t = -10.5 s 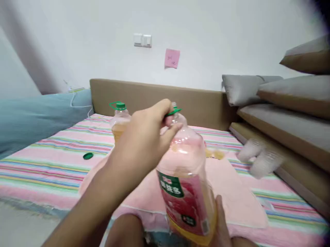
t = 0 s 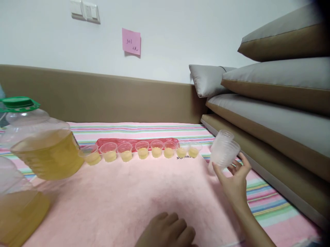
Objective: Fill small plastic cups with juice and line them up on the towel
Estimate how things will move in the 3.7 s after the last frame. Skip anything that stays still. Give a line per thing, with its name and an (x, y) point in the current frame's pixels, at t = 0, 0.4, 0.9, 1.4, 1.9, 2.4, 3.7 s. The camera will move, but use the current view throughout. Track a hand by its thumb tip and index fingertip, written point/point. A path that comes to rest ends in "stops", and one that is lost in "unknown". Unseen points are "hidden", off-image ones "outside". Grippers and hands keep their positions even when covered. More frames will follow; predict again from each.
stack of clear plastic cups: (224, 155) (179, 168) (161, 179) (162, 180) (162, 179) (183, 165) (238, 160)
small clear plastic cup: hidden hidden hidden hidden hidden (135, 163) (142, 191)
left hand: (197, 237)/(188, 236) (163, 195)/(148, 168) (161, 192)/(143, 168) (159, 192)/(144, 169) (158, 191)/(143, 170) (130, 175)/(108, 162) (140, 197)/(136, 172)
right hand: (214, 164)/(240, 154) (180, 181)/(191, 162) (173, 190)/(174, 175) (175, 189)/(171, 178) (175, 188)/(170, 179) (188, 175)/(191, 161) (225, 165)/(255, 160)

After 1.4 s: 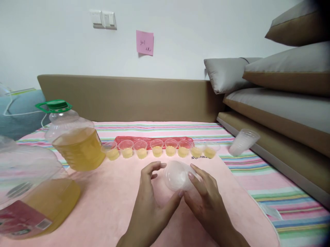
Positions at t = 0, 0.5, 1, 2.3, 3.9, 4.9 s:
stack of clear plastic cups: (180, 177) (180, 176) (202, 163) (266, 162) (267, 165) (267, 165)
small clear plastic cup: hidden hidden (153, 159) (159, 186) (158, 187) (162, 190)
left hand: (177, 189)/(162, 166) (176, 188)/(161, 166) (149, 170)/(129, 156) (157, 192)/(153, 167) (157, 182)/(152, 167) (142, 167)/(142, 165)
right hand: (192, 188)/(190, 176) (193, 187)/(188, 177) (206, 175)/(210, 160) (249, 166)/(288, 163) (261, 165)/(313, 166) (159, 193)/(171, 167)

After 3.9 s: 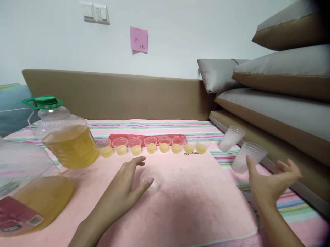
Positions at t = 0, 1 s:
left hand: (149, 176)/(145, 163) (135, 162)/(135, 161)
right hand: (244, 158)/(287, 158) (151, 187)/(163, 162)

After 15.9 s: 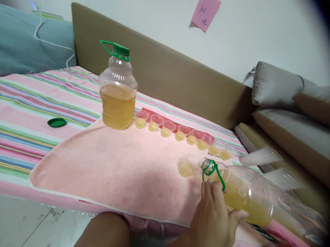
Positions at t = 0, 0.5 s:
left hand: (243, 216)/(226, 189) (241, 204)/(229, 182)

